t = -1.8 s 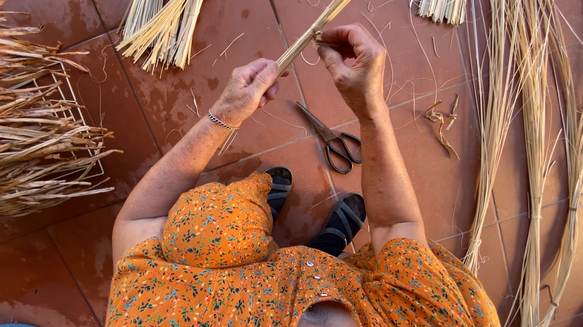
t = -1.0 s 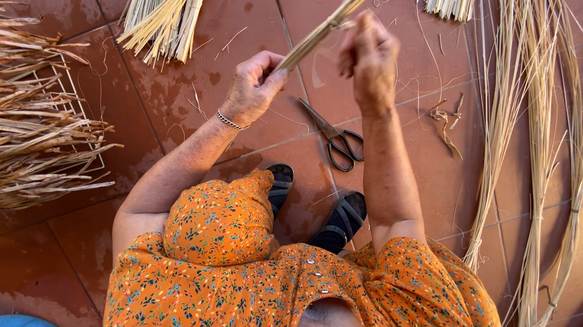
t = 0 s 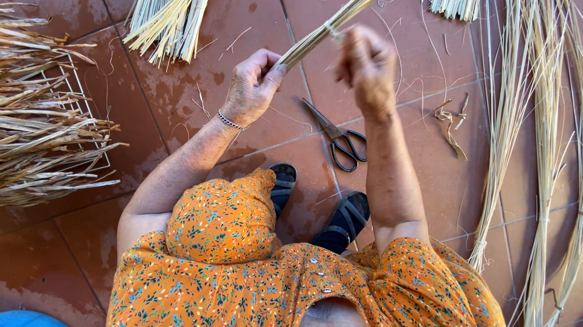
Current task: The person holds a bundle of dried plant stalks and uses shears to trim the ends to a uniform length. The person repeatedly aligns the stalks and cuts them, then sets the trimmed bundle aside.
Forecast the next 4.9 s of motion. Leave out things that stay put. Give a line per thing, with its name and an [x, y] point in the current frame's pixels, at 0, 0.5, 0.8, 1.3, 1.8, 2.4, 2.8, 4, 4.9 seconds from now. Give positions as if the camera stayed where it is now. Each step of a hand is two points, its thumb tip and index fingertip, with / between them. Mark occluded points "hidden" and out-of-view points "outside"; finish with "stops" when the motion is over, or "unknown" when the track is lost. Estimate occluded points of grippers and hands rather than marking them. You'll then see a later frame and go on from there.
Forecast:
bundle of pale dried stalks: [302, 48] [302, 49] [309, 57] [304, 51] [307, 54] [299, 51] [300, 54] [266, 40] [299, 62]
small knotted fiber tie: [332, 30] [332, 17] [339, 28] [331, 26] [330, 32] [325, 26] [335, 24] hidden [351, 30]
left hand: [286, 67]/[285, 68] [289, 74]/[285, 71] [293, 82]/[290, 84] [285, 68]/[289, 78] [291, 78]/[286, 77] [281, 70]/[281, 77] [282, 71]/[284, 80] [266, 57]/[257, 57] [282, 60]/[287, 66]
right hand: [356, 36]/[347, 59] [361, 20]/[372, 8] [327, 40]/[338, 34] [336, 30]/[343, 29] [336, 37]/[341, 38] [331, 37]/[336, 33] [346, 18]/[365, 24] [396, 37]/[412, 15] [322, 43]/[315, 36]

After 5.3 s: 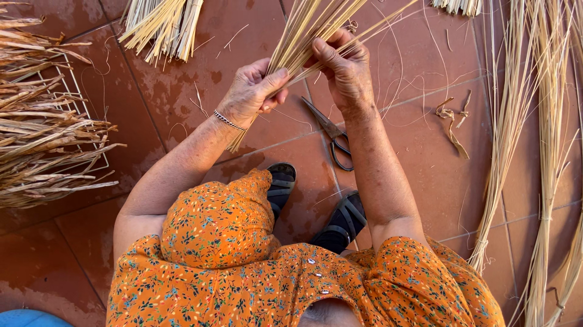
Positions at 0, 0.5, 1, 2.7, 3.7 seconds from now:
bundle of pale dried stalks: [295, 47] [278, 41] [290, 49] [294, 44] [260, 35]
left hand: [285, 74]/[288, 77] [277, 64]/[272, 68] [287, 78]/[279, 79] [273, 79]/[269, 84] [264, 58]/[269, 59]
right hand: [317, 44]/[317, 37] [321, 63]/[329, 60] [338, 25]/[342, 38] [564, 2]/[533, 3] [428, 7]/[415, 23]

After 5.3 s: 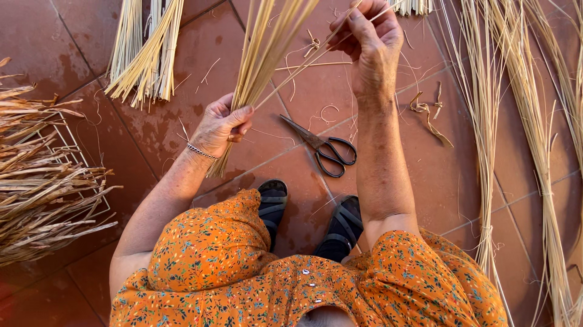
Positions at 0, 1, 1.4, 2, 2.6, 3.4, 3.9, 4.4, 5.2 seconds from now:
bundle of pale dried stalks: [257, 65] [259, 69] [256, 65] [276, 78] [276, 76] [268, 77] [241, 60] [227, 52] [252, 60]
single straight pale stalk: hidden hidden hidden hidden hidden [333, 24] [352, 21] [471, 19] [332, 72]
left hand: [250, 110]/[249, 109] [247, 120]/[249, 120] [243, 116]/[246, 117] [255, 121]/[258, 126] [253, 122]/[258, 127] [250, 117]/[257, 122] [237, 98]/[243, 97] [225, 91]/[230, 90] [244, 111]/[248, 104]
right hand: [356, 12]/[357, 11] outside outside outside [331, 7]/[335, 9] [339, 2]/[341, 11] outside outside [325, 15]/[328, 10]

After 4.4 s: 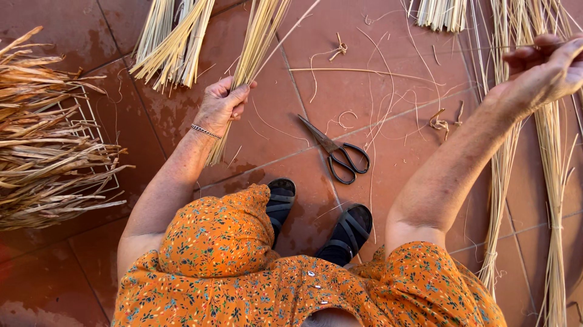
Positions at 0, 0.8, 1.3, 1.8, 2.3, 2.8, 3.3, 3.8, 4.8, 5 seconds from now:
bundle of pale dried stalks: [254, 50] [278, 60] [271, 60] [240, 52] [264, 58] [269, 61] [272, 57] [274, 61] [284, 60] [288, 58]
single straight pale stalk: [506, 47] [368, 84] stops
single thin dried stalk: hidden hidden hidden [463, 62] [342, 79] stops
single long pale stalk: hidden hidden hidden hidden [299, 43] [342, 50] [425, 50] [381, 94] stops
left hand: [247, 88]/[252, 87] [264, 110]/[268, 103] [261, 99]/[265, 98] [243, 86]/[242, 84] [263, 96]/[262, 96] [267, 97]/[270, 97] [264, 95]/[268, 96] [265, 91]/[272, 94] [268, 92]/[270, 84] [267, 91]/[270, 84]
right hand: outside/[580, 26] [358, 26]/[362, 21] [427, 9]/[407, 13] [562, 31]/[533, 34] [412, 37]/[408, 37] [319, 53]/[318, 56] [443, 27]/[438, 29] [331, 66]/[333, 63] [411, 8]/[406, 19] [439, 9]/[429, 19]

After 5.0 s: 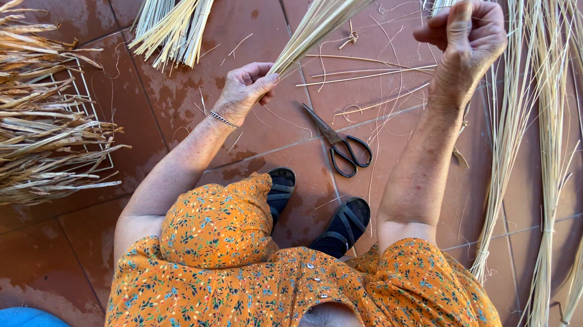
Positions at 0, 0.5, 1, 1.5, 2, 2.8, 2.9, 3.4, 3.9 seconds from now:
bundle of pale dried stalks: [298, 44] [285, 45] [269, 38] [256, 32] [271, 43] [286, 47] [286, 48] [262, 36] [254, 28]
single flat pale stalk: hidden [373, 60] [406, 19] [399, 26] [385, 56] stops
left hand: [274, 78]/[277, 70] [275, 76]/[273, 79] [266, 68]/[271, 77] [258, 63]/[250, 62] [270, 77]/[263, 72] [282, 86]/[276, 78] [283, 85]/[278, 76] [263, 66]/[271, 59] [258, 45]/[270, 45]
right hand: [464, 2]/[451, 12] [461, 2]/[454, 10] [449, 0]/[443, 7] [469, 34]/[471, 39] [393, 19]/[399, 7] [333, 22]/[340, 14] [322, 27]/[326, 29] [292, 81]/[294, 82] [283, 108]/[287, 117]

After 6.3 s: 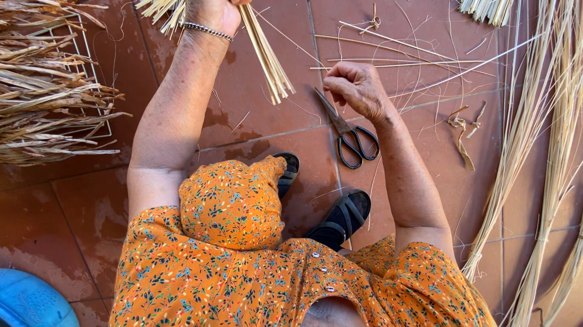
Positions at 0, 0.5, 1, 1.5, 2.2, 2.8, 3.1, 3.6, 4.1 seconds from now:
bundle of pale dried stalks: hidden [259, 26] [273, 24] [268, 20] [212, 33] outside [289, 19] outside [275, 5]
single slender curved stalk: hidden hidden hidden hidden hidden [384, 28] [396, 32] [391, 37] [384, 46]
right hand: [325, 79]/[325, 85] [343, 71]/[341, 65] [300, 85]/[298, 85] [337, 58]/[339, 55] [429, 65]/[431, 59] [463, 38]/[460, 41] [466, 28]/[469, 29] [496, 43]/[495, 40] [530, 27]/[524, 46]

